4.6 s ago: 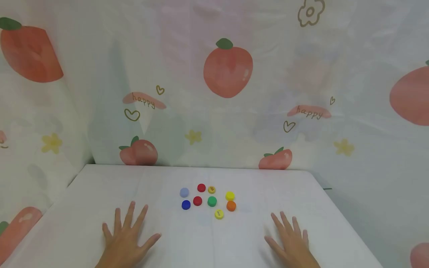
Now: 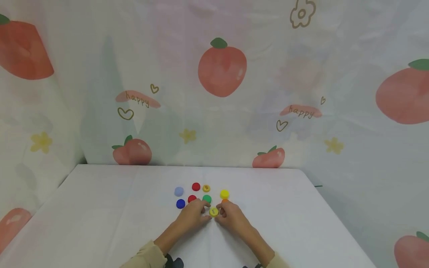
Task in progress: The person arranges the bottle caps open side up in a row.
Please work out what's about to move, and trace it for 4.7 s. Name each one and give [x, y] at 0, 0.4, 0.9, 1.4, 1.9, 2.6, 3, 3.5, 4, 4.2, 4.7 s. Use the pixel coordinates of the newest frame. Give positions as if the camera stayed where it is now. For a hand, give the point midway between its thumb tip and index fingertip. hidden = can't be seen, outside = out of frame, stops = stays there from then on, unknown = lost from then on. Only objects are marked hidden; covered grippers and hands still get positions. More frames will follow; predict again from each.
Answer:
yellow bottle cap with printed top: [214, 211] [214, 212] [214, 212] [210, 211] [201, 214] [192, 219] [192, 221] [185, 223] [177, 228] [174, 231] [169, 239]
left hand: [218, 212] [219, 212] [220, 212] [215, 211] [210, 212] [200, 218] [197, 219] [194, 220] [186, 227] [183, 230] [178, 238]
right hand: [223, 213] [222, 212] [221, 212] [217, 213] [210, 215] [201, 219] [200, 221] [195, 222] [186, 228] [184, 231] [179, 239]

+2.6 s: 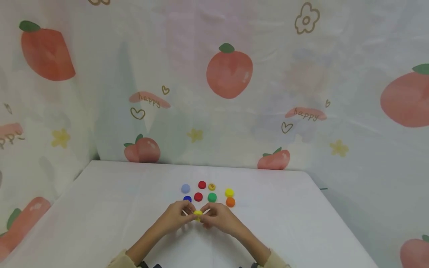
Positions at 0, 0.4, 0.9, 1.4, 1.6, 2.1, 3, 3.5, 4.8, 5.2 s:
yellow bottle cap with printed top: [198, 214] [198, 215] [191, 218] [184, 222] [181, 225] [176, 232] [164, 238] stops
left hand: [205, 214] [203, 214] [200, 215] [192, 221] [190, 224] [184, 232] [172, 238] [174, 238] [185, 212] [186, 209]
right hand: [207, 215] [205, 216] [201, 217] [192, 222] [190, 225] [185, 232] [174, 239] [175, 240] [196, 213] [197, 208]

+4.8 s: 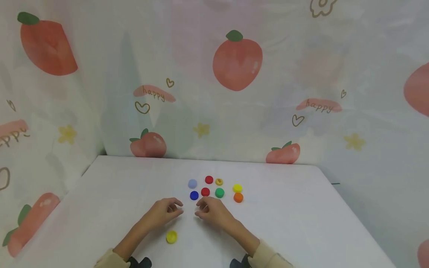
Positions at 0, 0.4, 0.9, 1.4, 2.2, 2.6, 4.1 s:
dark blue bottle cap: [194, 195] [194, 195] [194, 195] [194, 195] [195, 196] [195, 197] [194, 206]
left hand: [192, 208] [194, 206] [198, 201] [197, 196] [201, 196] [200, 197] [200, 205]
right hand: [204, 210] [205, 205] [205, 200] [204, 197] [204, 196] [203, 198] [200, 208]

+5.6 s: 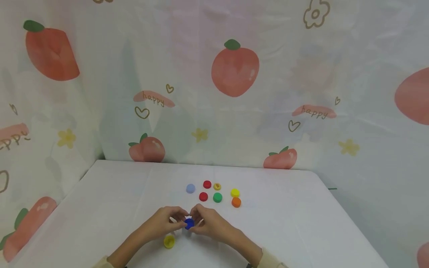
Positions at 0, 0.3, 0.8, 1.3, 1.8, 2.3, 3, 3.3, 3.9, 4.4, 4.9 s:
dark blue bottle cap: [189, 223] [187, 227] [186, 236] [186, 240] stops
left hand: [197, 219] [193, 217] [196, 223] [196, 226] [195, 227] [194, 219] [191, 204] [191, 199] [192, 192] [194, 190] [194, 188]
right hand: [198, 223] [195, 226] [195, 235] [194, 239] [193, 239] [204, 223] [207, 205] [206, 199] [203, 192] [205, 189] [204, 188]

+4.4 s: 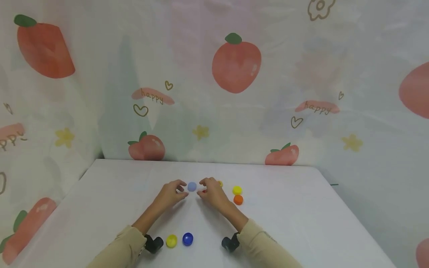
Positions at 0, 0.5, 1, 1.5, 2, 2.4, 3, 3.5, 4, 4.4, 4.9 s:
light blue bottle cap: [192, 186] [192, 186] [192, 186] [192, 185] [192, 186] [191, 186] [190, 188] [192, 192] [194, 198] [196, 203] [199, 208]
left hand: [195, 189] [196, 187] [197, 185] [198, 185] [198, 186] [197, 186] [197, 187] [200, 192] [202, 198] [203, 203] [205, 207]
right hand: [206, 188] [206, 186] [203, 186] [202, 185] [201, 186] [200, 186] [200, 189] [202, 193] [203, 199] [206, 205] [208, 207]

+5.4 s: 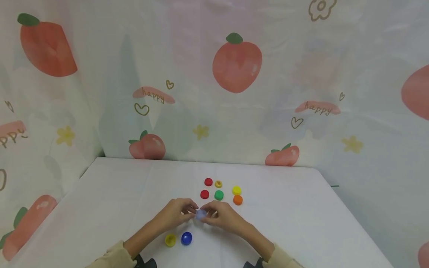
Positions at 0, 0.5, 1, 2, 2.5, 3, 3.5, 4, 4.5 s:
light blue bottle cap: [200, 214] [203, 225] [202, 236] stops
left hand: [205, 213] [207, 223] [207, 229] [206, 213] [206, 197] [210, 193] stops
right hand: [208, 215] [212, 226] [211, 235] [212, 232] [216, 209] [213, 196] stops

